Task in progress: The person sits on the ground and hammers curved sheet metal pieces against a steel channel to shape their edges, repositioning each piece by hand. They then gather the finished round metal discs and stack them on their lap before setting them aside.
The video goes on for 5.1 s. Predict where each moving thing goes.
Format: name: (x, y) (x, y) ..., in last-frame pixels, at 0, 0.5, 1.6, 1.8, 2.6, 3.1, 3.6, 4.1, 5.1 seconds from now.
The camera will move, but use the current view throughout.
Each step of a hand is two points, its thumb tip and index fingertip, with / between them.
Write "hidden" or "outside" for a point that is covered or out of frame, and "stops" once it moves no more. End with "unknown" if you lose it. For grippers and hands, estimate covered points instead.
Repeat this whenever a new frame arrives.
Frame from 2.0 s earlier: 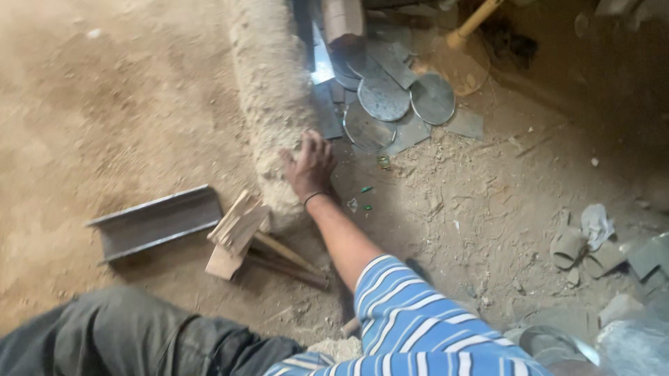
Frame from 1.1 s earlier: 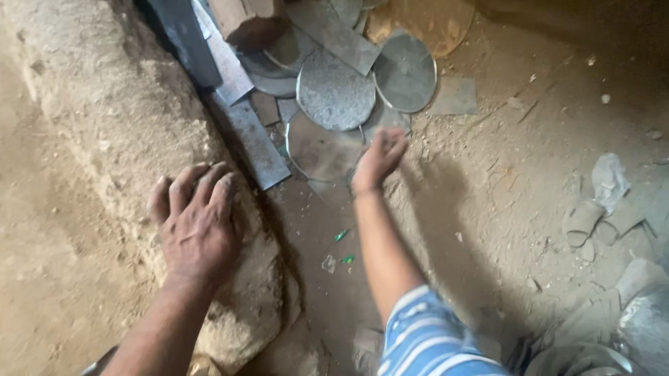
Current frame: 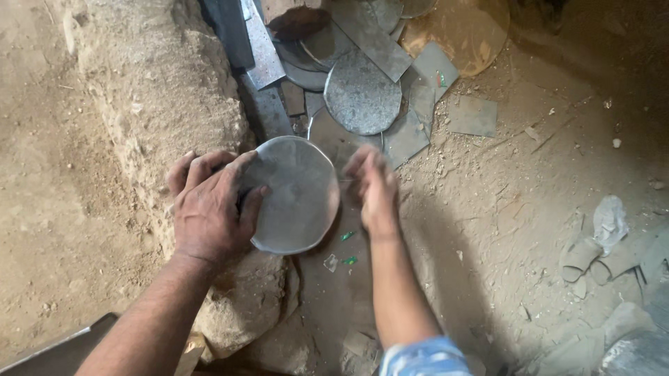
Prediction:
smooth gray metal disc with bright rim: (290, 194) (286, 192) (297, 243) (297, 243) (297, 243) (297, 243) hidden hidden hidden
speckled galvanized metal disc: (363, 94) (409, 141) (282, 178) (283, 176) (293, 183) (268, 156) (263, 157) (102, 169) outside
mottled bluish metal disc: hidden hidden (322, 48) (318, 27) (387, 223) (375, 261) (298, 268) (274, 254) outside
large plain gray metal disc: (303, 73) (303, 73) (306, 69) (304, 52) (352, 263) (343, 305) (268, 328) (256, 309) outside
left hand: (261, 191)/(252, 152) (260, 190)/(253, 156) (264, 196)/(230, 140) (263, 195)/(230, 140) (253, 189)/(237, 140) (219, 171)/(206, 139) (220, 165)/(214, 143) outside outside
right hand: (373, 141)/(362, 139) (426, 150)/(428, 141) (341, 38)/(318, 54) (339, 5)/(319, 20) (403, 252)/(397, 228) (381, 303)/(373, 269) (318, 299)/(330, 274) (285, 289)/(300, 268) outside

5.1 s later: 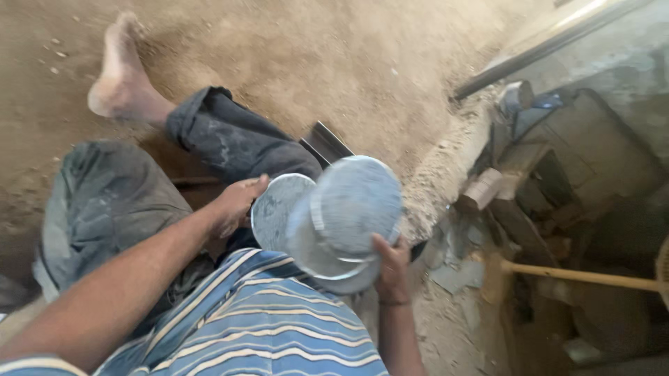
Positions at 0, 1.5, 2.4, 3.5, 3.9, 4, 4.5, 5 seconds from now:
smooth gray metal disc with bright rim: hidden hidden (437, 257) (2, 98) (67, 134) stops
speckled galvanized metal disc: (282, 212) (285, 211) (296, 208) (290, 195) (283, 200) (281, 201) (234, 140) (233, 126)
shiny galvanized metal disc: hidden hidden hidden hidden hidden hidden (299, 206) (312, 191)
left hand: (265, 173)/(278, 178) (252, 207)/(244, 187) (265, 195)/(251, 186) outside (261, 189)/(242, 176) (273, 191)/(256, 182) (205, 131)/(189, 129) (259, 194)/(257, 186)
right hand: (377, 237)/(375, 225) (363, 224)/(366, 214) (462, 255)/(467, 253) (338, 220)/(344, 203) (322, 221)/(329, 197) (322, 223)/(330, 197) (329, 224)/(337, 200) (318, 253)/(320, 247)

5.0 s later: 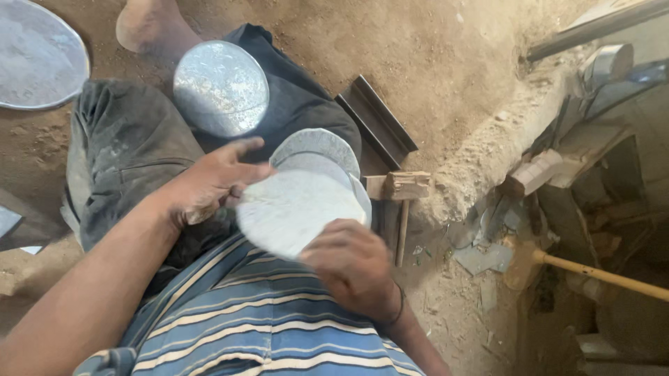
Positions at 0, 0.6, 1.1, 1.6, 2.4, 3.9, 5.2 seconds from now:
shiny galvanized metal disc: (300, 214) (224, 101) (215, 122) (215, 122) (215, 122) hidden hidden
mottled bluish metal disc: hidden (307, 197) (279, 213) (238, 100) (233, 104) stops
large plain gray metal disc: hidden hidden hidden (337, 215) (340, 211) hidden (33, 48)
speckled metal disc with uneven edge: (316, 155) (314, 154) (311, 160) (311, 160) (311, 160) (311, 160) (308, 170)
small plain gray metal disc: hidden hidden hidden hidden hidden (330, 210) (362, 189)
left hand: (262, 161)/(264, 147) (236, 95)/(215, 63) (245, 163)/(255, 120) (200, 77)/(204, 40) (315, 199)/(301, 183) unknown
right hand: (323, 250)/(326, 245) (336, 206)/(357, 173) (334, 235)/(333, 211) (373, 216)/(373, 204) (382, 208)/(380, 197) (376, 207)/(370, 193) (394, 196)/(392, 183)

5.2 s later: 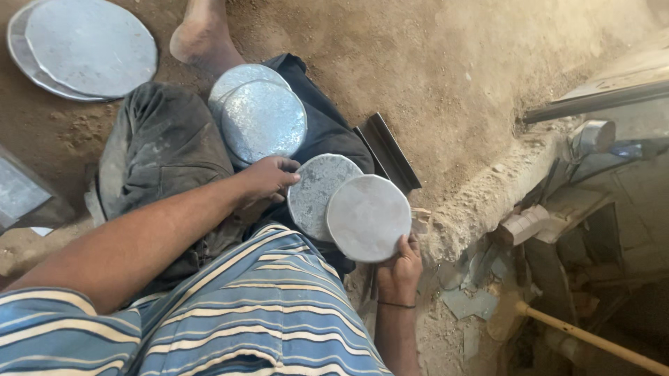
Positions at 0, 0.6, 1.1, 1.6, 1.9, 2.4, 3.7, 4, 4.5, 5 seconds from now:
mottled bluish metal disc: (263, 122) (263, 122) (262, 123) (263, 139) (272, 131) (287, 121) (318, 204) (318, 204) (307, 180) (302, 173)
small plain gray metal disc: (369, 218) (328, 212) (328, 211) (328, 210) (327, 210) (329, 209) (332, 214) stops
left hand: (300, 177)/(299, 169) (299, 189)/(301, 186) (274, 133)/(262, 110) (259, 122)/(241, 80) (276, 124)/(272, 111) (270, 92)/(270, 86) (307, 179)/(300, 165) (304, 178)/(299, 164) (296, 144)/(294, 148) (290, 135)/(290, 141)
right hand: (399, 229)/(398, 217) (368, 224)/(367, 210) (360, 222)/(363, 209) (360, 219)/(363, 208) (358, 218)/(361, 207) (360, 219)/(359, 210) (364, 220)/(362, 218) (363, 226)/(365, 226) stops

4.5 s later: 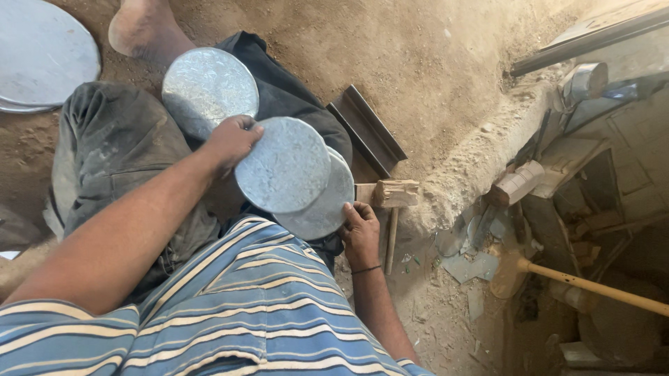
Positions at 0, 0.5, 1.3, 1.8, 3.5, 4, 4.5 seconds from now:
mottled bluish metal disc: (282, 165) (276, 159) outside (18, 33) hidden hidden hidden
small plain gray metal disc: (316, 198) (317, 197) (322, 188) (333, 180) (329, 189) (496, 232) hidden
left hand: (265, 128)/(266, 132) (257, 119)/(259, 126) outside (260, 131)/(250, 106) unknown
right hand: (348, 204)/(350, 204) (349, 203)/(348, 203) (345, 197)/(340, 200) (356, 184)/(348, 184) (398, 213)/(390, 205) (520, 255)/(500, 236) (324, 178)/(316, 173)

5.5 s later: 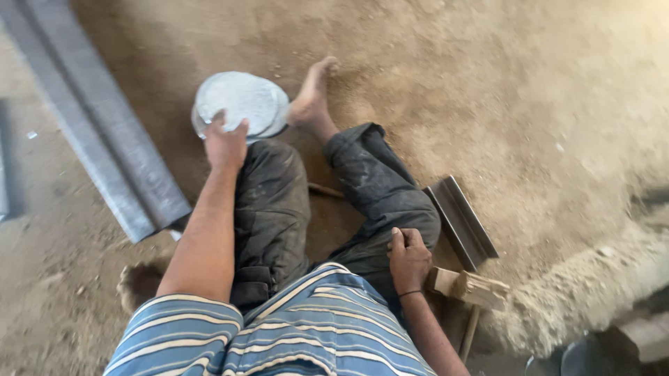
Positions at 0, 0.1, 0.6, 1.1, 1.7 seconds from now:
left hand: (250, 110)/(220, 95) (235, 112)/(220, 101) unknown
right hand: (387, 221)/(387, 228) (370, 216)/(375, 217) (485, 246)/(490, 238) (613, 300)/outside (645, 294)/(655, 305)

